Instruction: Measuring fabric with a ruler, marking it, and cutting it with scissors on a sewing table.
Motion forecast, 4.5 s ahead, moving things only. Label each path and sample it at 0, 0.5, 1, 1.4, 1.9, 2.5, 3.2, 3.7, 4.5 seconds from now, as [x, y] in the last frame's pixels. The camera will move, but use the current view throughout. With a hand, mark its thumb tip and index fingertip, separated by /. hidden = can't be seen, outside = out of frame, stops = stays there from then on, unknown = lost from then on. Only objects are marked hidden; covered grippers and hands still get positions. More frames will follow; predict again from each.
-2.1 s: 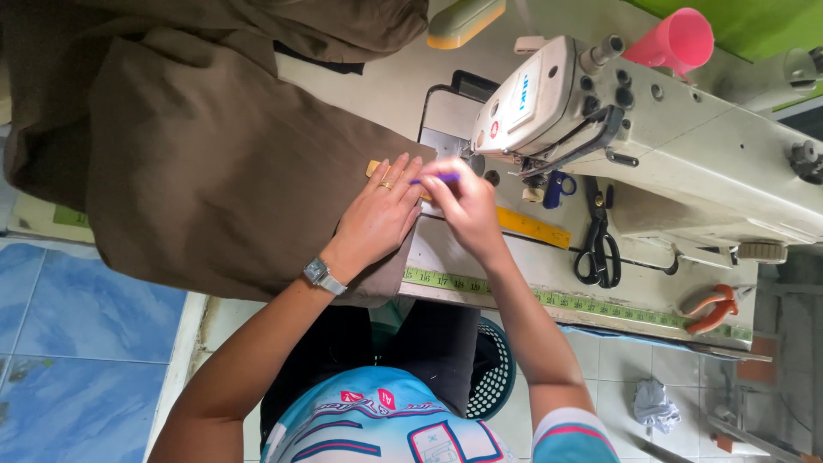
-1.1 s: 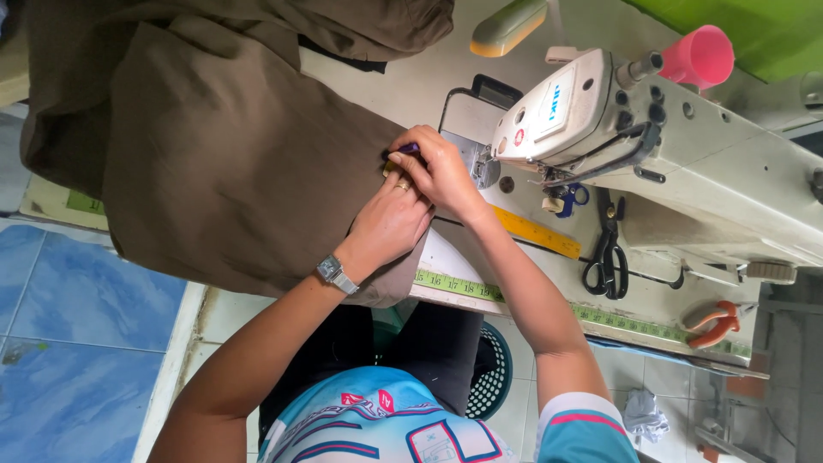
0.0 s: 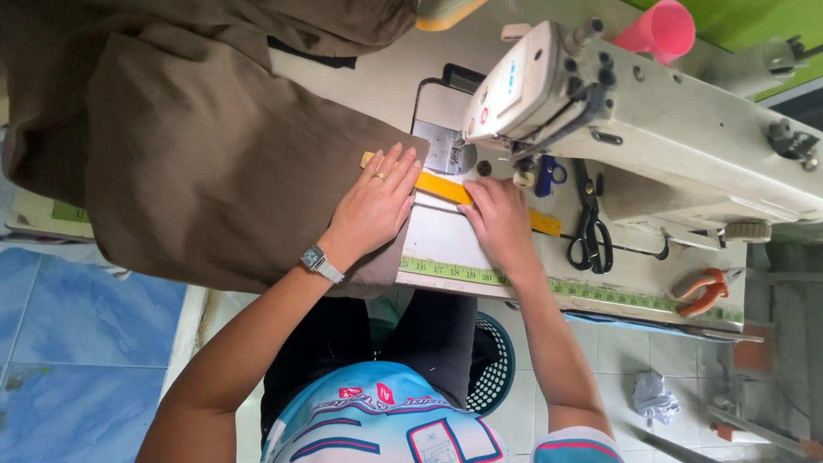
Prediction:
yellow ruler: [458, 194] [522, 252] [496, 264] [495, 259] [501, 259] [485, 263] [458, 261] [455, 260] [478, 266]
purple marking pen: hidden [541, 273] hidden hidden hidden hidden hidden hidden [349, 264]
brown fabric: [238, 170] [247, 175] [255, 161] [272, 166] [282, 161] [263, 163] [248, 166] stops
left hand: [415, 198]/[422, 164] [422, 198]/[426, 159] [430, 140]/[424, 100] [408, 242]/[413, 230] [423, 274]/[422, 276] [395, 287]/[410, 282] [385, 287]/[406, 274] [385, 289]/[406, 275] [390, 294]/[399, 285]
right hand: [460, 203]/[465, 180] [533, 267]/[523, 248] [508, 276]/[499, 255] [505, 274]/[495, 253] [507, 271]/[496, 252] [492, 274]/[481, 256] [465, 271]/[448, 253] [464, 271]/[447, 254] [363, 254]/[359, 252]

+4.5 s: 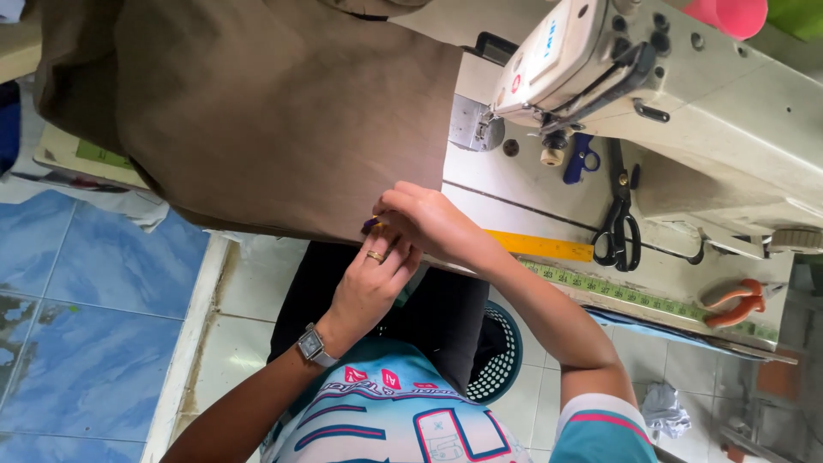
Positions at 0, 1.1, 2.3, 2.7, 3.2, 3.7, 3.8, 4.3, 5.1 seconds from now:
yellow ruler: [504, 240] [483, 237] [487, 241] [494, 209] [381, 171] [396, 154] [401, 152] [406, 163] [370, 163]
purple marking pen: [370, 225] hidden [510, 247] [515, 244] [403, 185] [413, 176] [419, 174] [425, 174] [377, 165]
brown fabric: [276, 126] [276, 126] [276, 126] [276, 126] [276, 126] [276, 126] [276, 126] [256, 107] [265, 109]
left hand: [410, 262]/[419, 253] [406, 255]/[413, 261] [416, 265]/[434, 247] [430, 273]/[469, 265] [352, 178]/[373, 171] [388, 165]/[411, 155] [389, 153]/[410, 141] [388, 94]/[402, 73] [383, 87]/[393, 57]
right hand: [386, 217]/[382, 214] [379, 212]/[384, 219] [502, 252]/[500, 230] [500, 244]/[493, 221] [391, 183]/[407, 145] [400, 172]/[415, 136] [403, 174]/[419, 138] [408, 169]/[425, 140] [367, 174]/[387, 145]

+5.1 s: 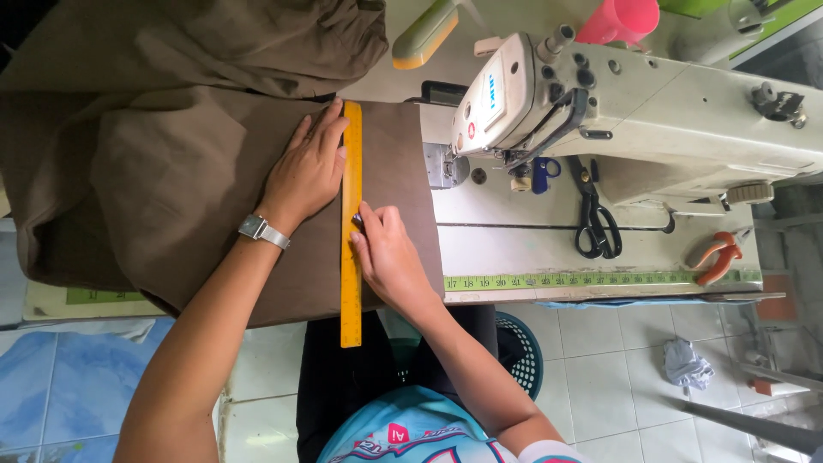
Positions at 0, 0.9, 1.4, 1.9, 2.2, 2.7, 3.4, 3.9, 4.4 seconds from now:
yellow ruler: [351, 221] [362, 221] [365, 216] stops
purple marking pen: [359, 223] [367, 243] [369, 241] [369, 242] [388, 340] [396, 336] [403, 335] [392, 341] [400, 339]
left hand: [344, 150]/[347, 121] [360, 156]/[366, 128] [359, 153]/[370, 127] [360, 153]/[369, 126] [357, 151]/[368, 127] [352, 154]/[364, 131] stops
right hand: [352, 234]/[363, 201] [355, 255]/[369, 217] [359, 251]/[372, 217] [353, 268]/[375, 221] [370, 337]/[380, 321] [374, 333]/[363, 349] [382, 333]/[371, 349] [371, 337]/[360, 351] [379, 337]/[367, 350]

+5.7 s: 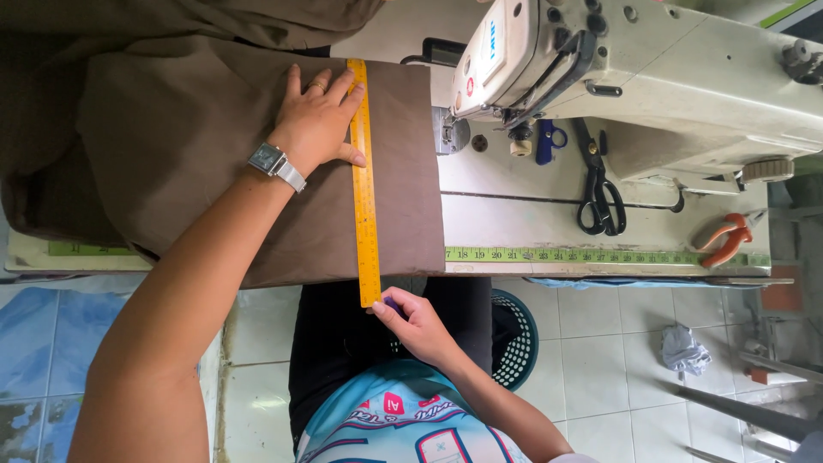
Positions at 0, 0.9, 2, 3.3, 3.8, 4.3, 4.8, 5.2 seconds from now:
yellow ruler: [364, 184] [364, 183] [366, 185] [365, 184] [363, 181] [360, 182] [526, 225] [512, 187]
purple marking pen: [392, 305] [369, 134] [373, 77] [369, 97] [385, 198] [403, 303] [574, 342] [583, 157]
left hand: [368, 164]/[360, 84] [366, 164]/[358, 84] [365, 167]/[369, 95] [367, 165]/[367, 82] [367, 167]/[366, 82] [368, 154]/[365, 80] [396, 195]/[391, 164] [426, 218]/[407, 172]
right hand: [375, 307]/[368, 313] [373, 136]/[370, 134] [376, 77]/[374, 75] [371, 98]/[373, 99] [383, 216]/[382, 220] [381, 302]/[385, 311] [544, 325]/[540, 341] [571, 177]/[575, 159]

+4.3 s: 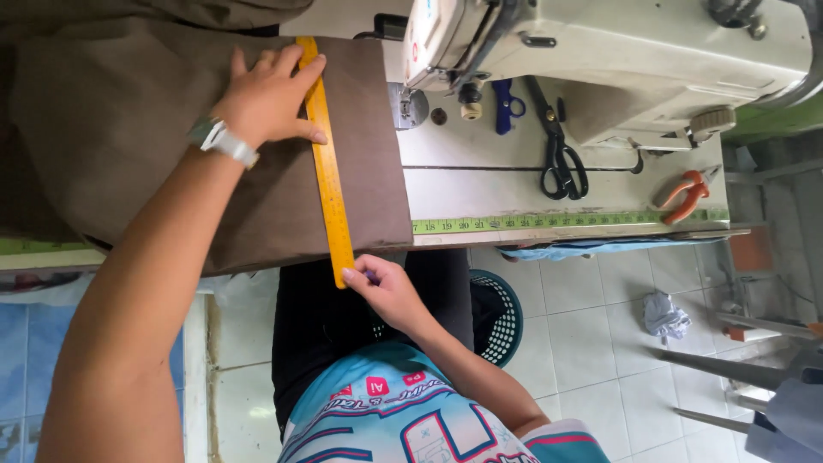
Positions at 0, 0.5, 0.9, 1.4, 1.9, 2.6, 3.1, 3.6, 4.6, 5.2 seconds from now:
yellow ruler: [325, 165] [493, 196] [476, 164] stops
purple marking pen: [372, 275] [541, 302] [537, 122] hidden hidden [543, 102] stops
large black scissors: [556, 141] [556, 141] [556, 141] [556, 141] [558, 147] [436, 338] [398, 349] [388, 342] [373, 329] [374, 331]
brown fabric: [174, 129] [174, 129] [174, 129] [174, 129] [174, 129] [174, 129] [174, 129] [224, 131] [218, 149] [211, 153]
left hand: [328, 133]/[319, 59] [356, 169]/[349, 140] [391, 192]/[368, 149] [394, 189]/[371, 145] [393, 194]/[370, 149] [264, 207]/[271, 178] [307, 244]/[326, 243] [316, 240]/[320, 246] [296, 260]/[304, 247] [350, 293]/[348, 250]
right hand: [351, 277]/[356, 287] [514, 290]/[512, 306] [530, 143]/[532, 126] [569, 95]/[571, 71] [559, 185]/[571, 175] [445, 389]/[433, 407] [408, 392]/[404, 419] [392, 390]/[390, 412] [363, 377]/[374, 396] [363, 380]/[374, 400]

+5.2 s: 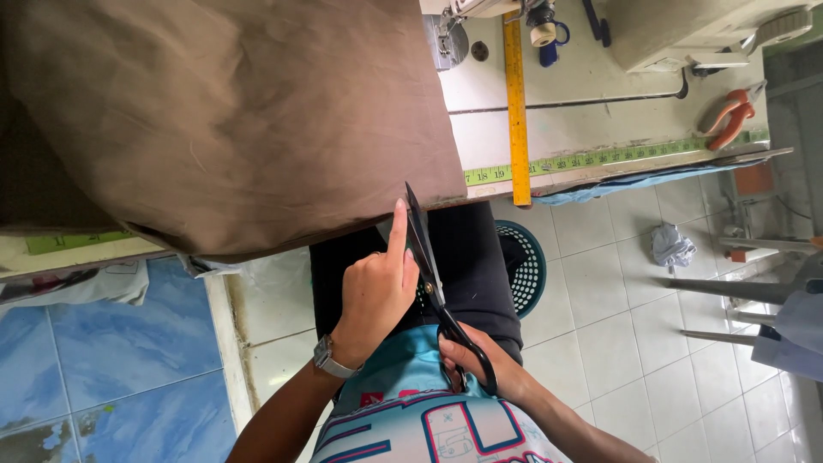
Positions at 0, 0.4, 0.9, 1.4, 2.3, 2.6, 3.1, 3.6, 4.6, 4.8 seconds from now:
left hand: [406, 253]/[401, 207] [408, 255]/[400, 207] [410, 257]/[400, 208] [411, 256]/[393, 206] [409, 256]/[388, 207] [409, 256]/[388, 208] [409, 256]/[388, 208] [408, 255]/[385, 208] [377, 153]/[359, 116] [378, 155]/[356, 114]

